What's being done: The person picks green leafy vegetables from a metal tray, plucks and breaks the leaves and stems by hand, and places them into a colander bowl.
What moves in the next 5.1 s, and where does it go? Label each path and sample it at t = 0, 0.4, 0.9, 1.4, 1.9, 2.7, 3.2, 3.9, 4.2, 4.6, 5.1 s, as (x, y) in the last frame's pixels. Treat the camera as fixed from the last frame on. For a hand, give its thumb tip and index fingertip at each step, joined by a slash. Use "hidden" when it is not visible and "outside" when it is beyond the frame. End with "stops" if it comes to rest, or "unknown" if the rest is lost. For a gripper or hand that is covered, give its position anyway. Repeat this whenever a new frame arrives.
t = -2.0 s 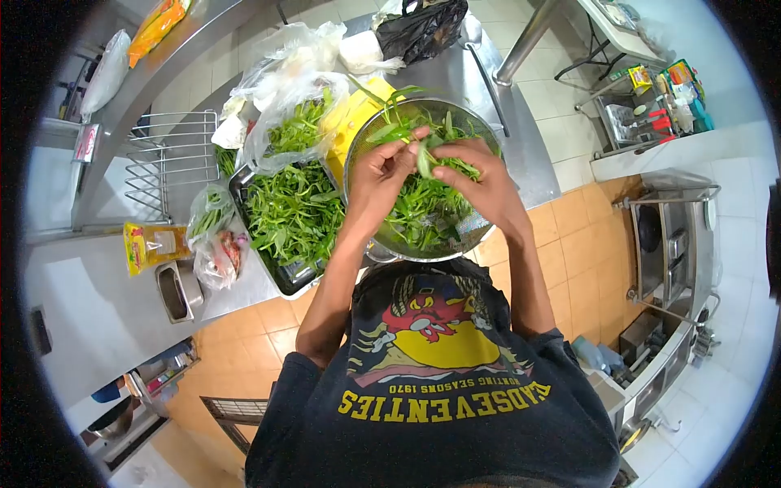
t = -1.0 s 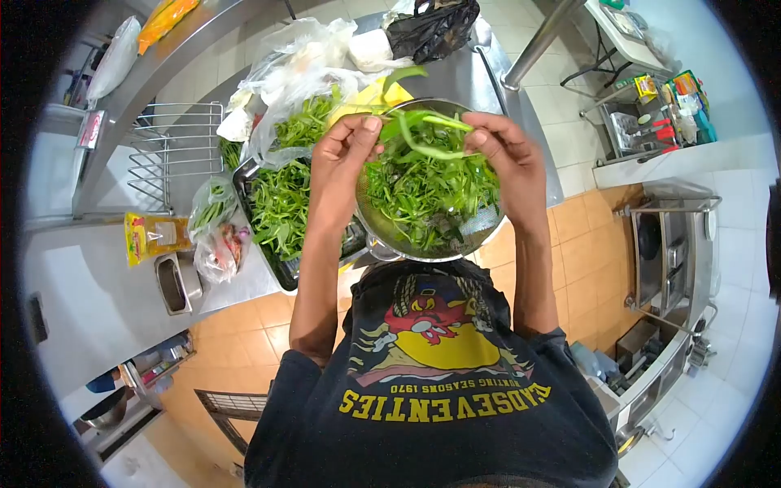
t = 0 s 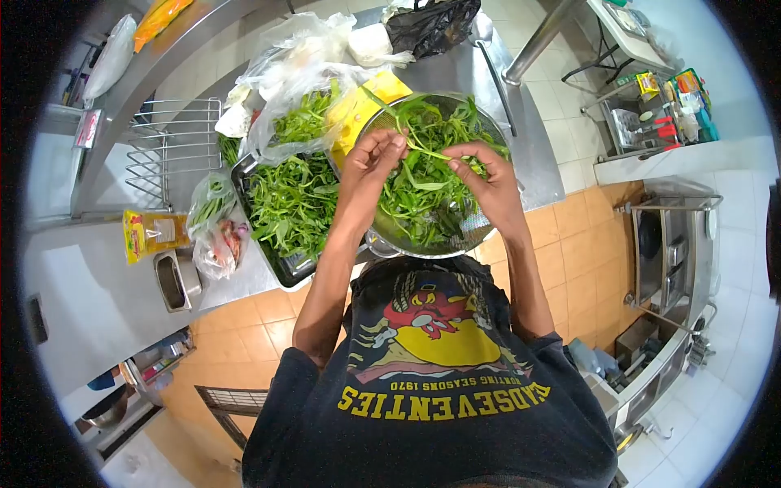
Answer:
leafy green vegetable sprig: (425, 151) (430, 136) (419, 136) (417, 135) (422, 143) (423, 148) (425, 148) (426, 148) (466, 126) (461, 118) (423, 148)
left hand: (398, 142)/(404, 136) (375, 132)/(371, 129) (394, 148)/(392, 133) (392, 141)/(398, 132) (404, 152)/(407, 143) (414, 155)/(421, 152) (414, 155)/(417, 151) (411, 147)/(416, 148) (302, 148)/(307, 143) (287, 186)/(278, 174) (412, 153)/(410, 142)
right hand: (452, 166)/(447, 152) (461, 149)/(456, 138) (447, 144)/(439, 129) (441, 134)/(437, 124) (435, 147)/(432, 135) (435, 150)/(429, 136) (434, 154)/(433, 141) (436, 151)/(436, 143) (481, 130)/(481, 123) (470, 127)/(466, 115) (435, 153)/(427, 138)

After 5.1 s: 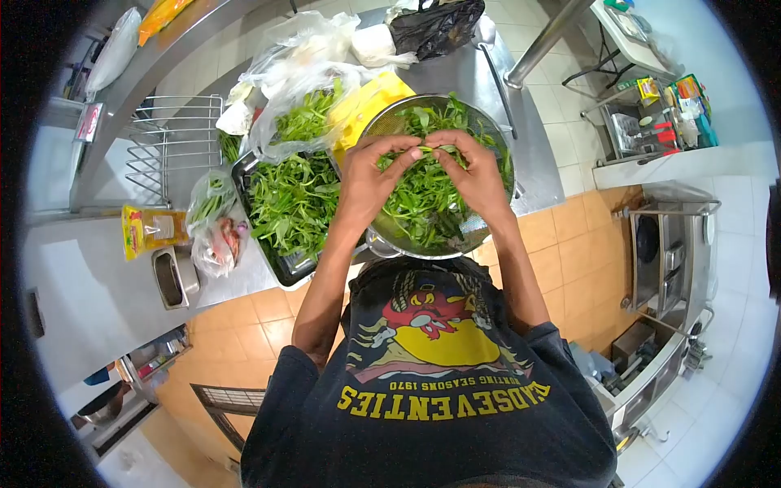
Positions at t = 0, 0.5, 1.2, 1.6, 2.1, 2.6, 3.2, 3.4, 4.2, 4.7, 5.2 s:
leafy green vegetable sprig: (426, 149) (434, 137) (419, 142) (422, 147) (435, 146) (468, 129) (438, 148) (442, 152) (435, 151) (459, 139) (458, 135)
left hand: (415, 154)/(413, 143) (395, 141)/(393, 135) (401, 145)/(403, 139) (416, 153)/(413, 145) (399, 141)/(407, 140) (280, 162)/(282, 154) (427, 158)/(421, 136) (431, 159)/(432, 143) (426, 160)/(423, 150) (360, 134)/(371, 131) (290, 186)/(283, 172)
right hand: (438, 154)/(430, 140) (461, 142)/(459, 123) (433, 150)/(431, 136) (435, 153)/(433, 143) (440, 151)/(440, 145) (472, 138)/(466, 129) (448, 151)/(463, 136) (450, 153)/(463, 130) (443, 158)/(444, 148) (458, 147)/(456, 140) (456, 146)/(450, 137)

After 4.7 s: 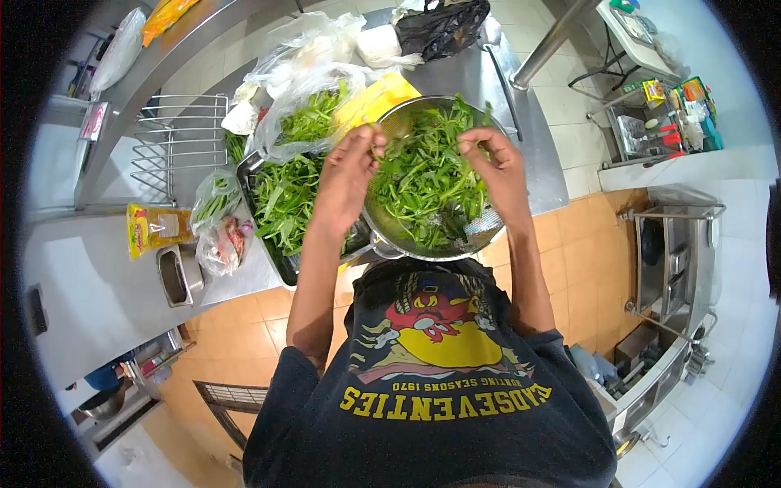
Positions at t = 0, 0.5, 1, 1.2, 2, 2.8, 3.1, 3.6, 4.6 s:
leafy green vegetable sprig: (464, 142) (462, 138) (445, 155) (440, 151) (439, 152) (433, 154) (468, 143) (455, 149) (449, 151)
left hand: (365, 136)/(376, 133) (294, 187)/(288, 173) (432, 164)/(430, 150) (427, 156)/(425, 147) (425, 162)/(425, 148) (418, 158)/(422, 156) (330, 144)/(344, 139) (301, 178)/(300, 168) (416, 149)/(418, 142)
right hand: (462, 149)/(461, 142) (460, 148)/(455, 140) (449, 161)/(466, 141) (449, 162)/(452, 140) (448, 160)/(446, 152) (440, 160)/(438, 152) (469, 150)/(465, 139) (459, 159)/(453, 146) (451, 164)/(450, 147)

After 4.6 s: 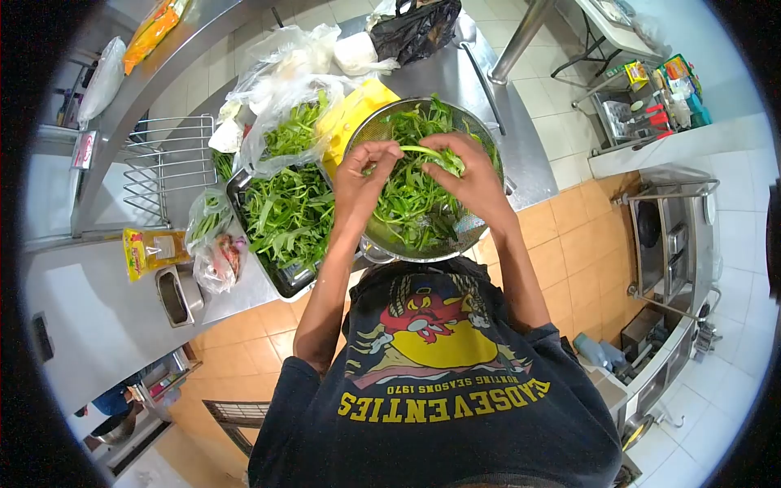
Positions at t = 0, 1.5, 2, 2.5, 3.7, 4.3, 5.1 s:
leafy green vegetable sprig: (427, 151) (452, 140) (439, 148) (430, 149) (433, 144) (428, 144) (427, 161)
left hand: (395, 152)/(397, 145) (320, 176)/(326, 168) (326, 182)/(324, 168) (408, 151)/(409, 148) (368, 135)/(410, 143) (399, 154)/(395, 135) (415, 168)/(415, 157)
right hand: (430, 164)/(427, 147) (448, 151)/(445, 142) (448, 151)/(442, 140) (443, 163)/(444, 144) (451, 149)/(453, 147) (449, 152)/(451, 149) (432, 166)/(434, 155)

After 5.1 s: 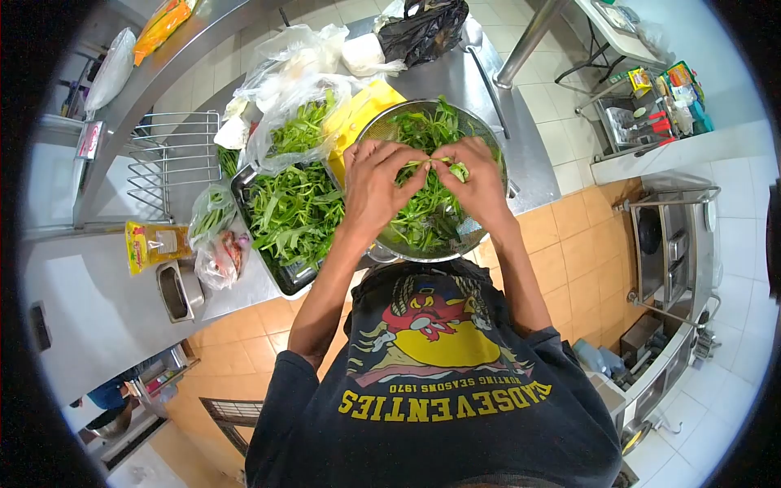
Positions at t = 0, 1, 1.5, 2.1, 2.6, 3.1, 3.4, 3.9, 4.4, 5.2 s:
leafy green vegetable sprig: (433, 161) (437, 149) (434, 161) (415, 170) hidden hidden hidden hidden hidden hidden
left hand: (422, 168)/(422, 157) (307, 200)/(303, 190) (419, 169)/(420, 154) (402, 179)/(402, 169) (300, 219)/(296, 206) (353, 196)/(353, 184) (378, 189)/(378, 178) (404, 162)/(402, 149) (394, 157)/(393, 144) (383, 163)/(377, 142)
right hand: (438, 166)/(441, 156) (443, 154)/(441, 139) (437, 166)/(445, 143) (431, 167)/(426, 161) (452, 161)/(449, 157) (467, 166)/(467, 155) (464, 172)/(469, 157) (467, 175)/(472, 168) (462, 174)/(463, 165) (466, 159)/(469, 147)

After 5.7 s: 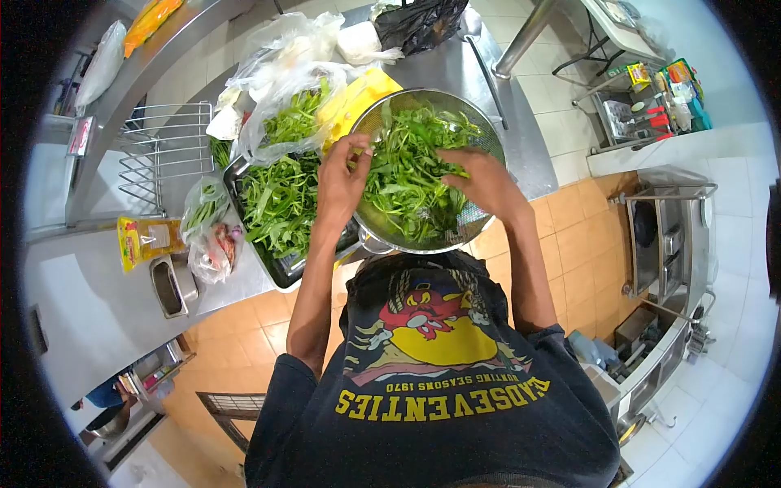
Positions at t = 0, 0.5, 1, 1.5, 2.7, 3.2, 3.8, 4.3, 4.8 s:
leafy green vegetable sprig: hidden hidden (469, 160) (440, 137) (420, 145) (429, 142) (419, 136) (434, 140) (425, 137)
left hand: (369, 154)/(366, 141) (398, 167)/(397, 158) (407, 174)/(408, 164) (428, 157)/(421, 136) (405, 153)/(408, 132) (407, 152)/(412, 141) (387, 145)/(389, 133) (417, 157)/(413, 146) (406, 155)/(400, 145)
right hand: (443, 181)/(443, 153) (471, 172)/(472, 160) (465, 178)/(469, 174) (468, 137)/(471, 133) (446, 149)/(438, 142) (447, 148)/(439, 135) (452, 142)/(447, 134) (441, 143)/(439, 126) (446, 142)/(445, 124)

